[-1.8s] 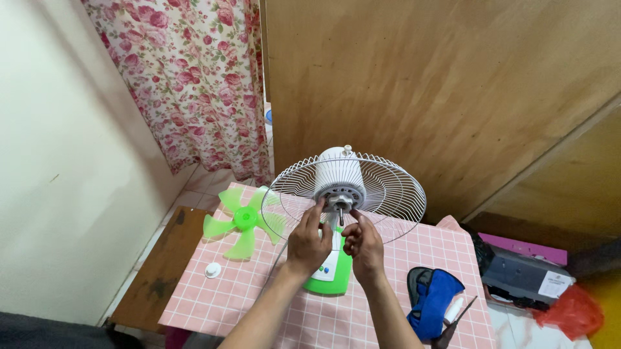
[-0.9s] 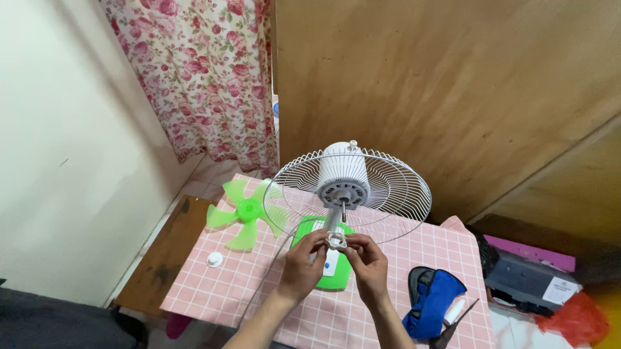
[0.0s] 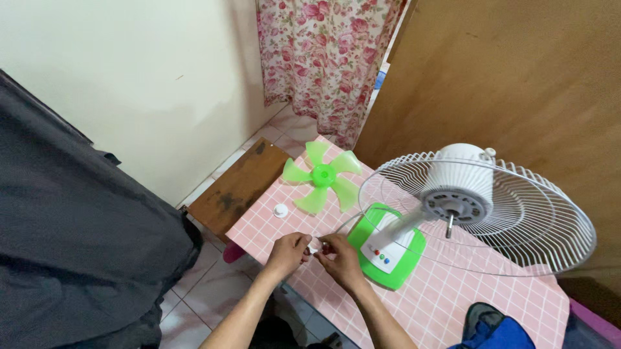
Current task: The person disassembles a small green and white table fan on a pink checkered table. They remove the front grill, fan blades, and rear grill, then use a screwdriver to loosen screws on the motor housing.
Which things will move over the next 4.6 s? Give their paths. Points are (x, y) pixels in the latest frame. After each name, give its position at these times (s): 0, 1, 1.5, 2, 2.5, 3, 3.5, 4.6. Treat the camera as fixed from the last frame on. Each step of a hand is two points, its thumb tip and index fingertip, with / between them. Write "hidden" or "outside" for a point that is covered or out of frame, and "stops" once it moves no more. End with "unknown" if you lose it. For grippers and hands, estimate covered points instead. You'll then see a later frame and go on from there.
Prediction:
white plastic lock nut: (314, 246) (293, 221) (286, 221) stops
white wire rear fan grill: (464, 208) (464, 208) (464, 208) (464, 208) (464, 208) (456, 222) (459, 245) (430, 304)
left hand: (309, 236)/(310, 243) (283, 224)/(283, 208) (316, 249)/(321, 225) (389, 279)/(390, 250) (394, 241)/(363, 183) (370, 215)/(368, 191) (365, 237)/(368, 214) (351, 299)/(358, 273)
right hand: (316, 253)/(321, 238) (294, 234)/(305, 221) (337, 261)/(353, 247) (423, 300)/(448, 288) (502, 292)/(553, 286) (526, 275)/(539, 264) (537, 308)/(542, 298) outside/(498, 342)

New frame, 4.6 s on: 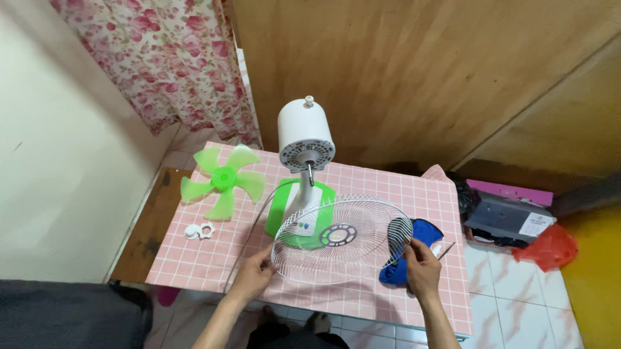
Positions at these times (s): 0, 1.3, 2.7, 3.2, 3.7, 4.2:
white wire rear fan grill: (340, 236) (368, 191) (374, 193) stops
dark-handled screwdriver: (442, 254) (442, 254) hidden (435, 282) (431, 286) (431, 286)
blue and black cloth: (412, 247) (412, 247) (408, 275) stops
small white tube: (437, 249) (437, 249) (421, 263) (424, 273) stops
left hand: (278, 265)/(277, 241) (322, 197)/(317, 175) (397, 288)/(386, 272) (391, 285)/(377, 265) (370, 267)/(356, 241) (292, 213)/(278, 189)
right hand: (407, 246)/(408, 239) (409, 208)/(410, 197) (413, 273)/(421, 257) (421, 278)/(432, 263) (416, 263)/(428, 237) (346, 225)/(356, 201)

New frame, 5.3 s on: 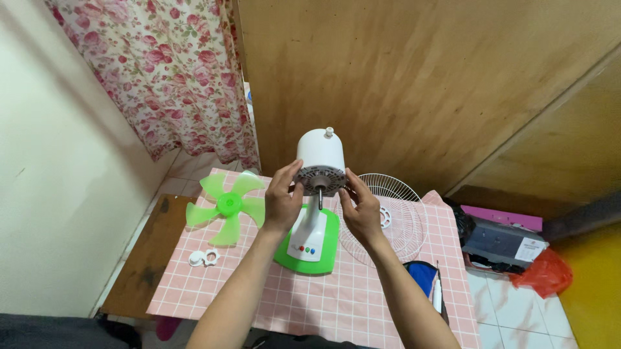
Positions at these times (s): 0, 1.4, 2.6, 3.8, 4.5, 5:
dark-handled screwdriver: (441, 296) (447, 308) (393, 265) (345, 246) stops
left hand: (299, 184)/(301, 161) (399, 304)/(394, 276) (389, 263)/(383, 245) (331, 214)/(320, 161) stops
right hand: (341, 191)/(346, 169) (447, 312)/(446, 305) (408, 297)/(409, 283) (346, 276)/(354, 256) (345, 275)/(349, 256) (351, 274)/(350, 256)

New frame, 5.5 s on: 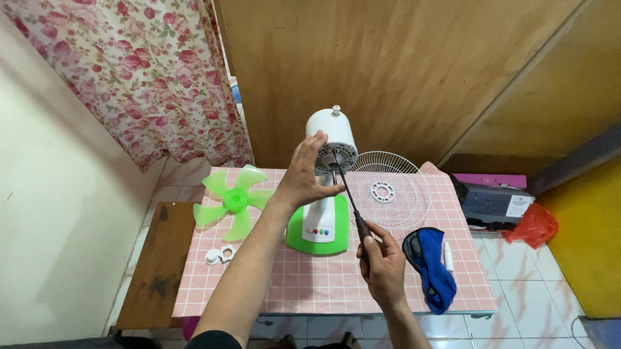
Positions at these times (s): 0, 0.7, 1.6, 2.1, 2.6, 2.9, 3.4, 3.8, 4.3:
dark-handled screwdriver: (357, 213) (357, 214) (352, 216) (355, 217) (353, 216) (359, 208) (362, 222) (361, 237) (364, 238)
left hand: (340, 189)/(325, 136) (337, 187)/(325, 135) (335, 187)/(324, 137) (336, 186)/(325, 136) (336, 184)/(326, 136) (333, 189)/(325, 137) (324, 186)/(320, 137) (316, 224)/(307, 204) (315, 226)/(299, 209)
right hand: (367, 239)/(364, 224) (363, 240)/(365, 222) (356, 244)/(354, 224) (357, 244)/(359, 224) (356, 239)/(361, 219) (368, 234)/(373, 221) (373, 250)/(376, 233) (363, 256)/(370, 247) (365, 256)/(371, 249)

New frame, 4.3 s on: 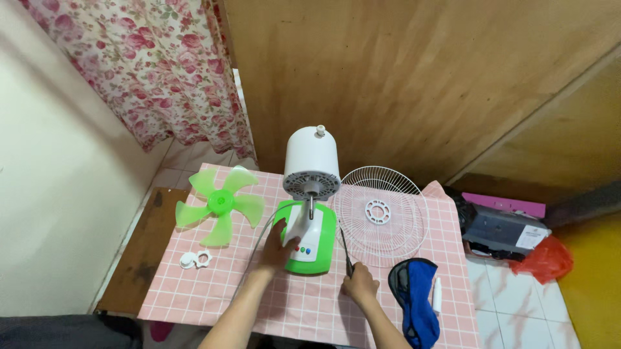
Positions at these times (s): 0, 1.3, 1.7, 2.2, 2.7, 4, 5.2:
green and white table fan: (311, 180) (310, 175) (310, 177) (309, 178) (310, 178) (311, 173) (312, 163)
left hand: (296, 240)/(282, 219) (317, 149)/(316, 125) (316, 150)/(315, 126) (317, 151)/(317, 126) (318, 152)/(318, 128) (319, 144)/(317, 128) (320, 132)/(319, 135)
right hand: (348, 277)/(355, 270) (325, 193)/(321, 189) (323, 188)/(322, 187) (314, 188)/(310, 181) (316, 198)/(314, 183) (324, 200)/(323, 196) (324, 195)/(326, 202)

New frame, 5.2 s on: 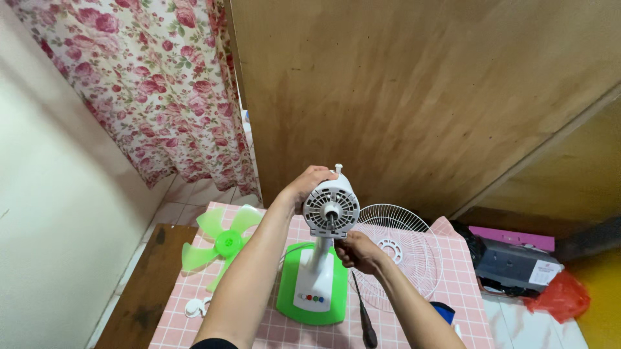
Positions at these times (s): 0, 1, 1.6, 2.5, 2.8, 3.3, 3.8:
dark-handled screwdriver: (363, 310) (363, 310) (363, 310) (363, 310) (361, 306) (366, 323) outside
left hand: (336, 174)/(334, 177) (339, 173)/(335, 170) (336, 172)/(330, 169) (319, 160)/(329, 172) (295, 202)/(301, 204) (321, 314)/(317, 295) (367, 332)/(374, 326)
right hand: (339, 237)/(341, 245) (343, 234)/(341, 238) (341, 239)/(339, 236) (347, 239)/(339, 256) (360, 320)/(372, 313) (369, 331)/(377, 320) outside/(376, 331)

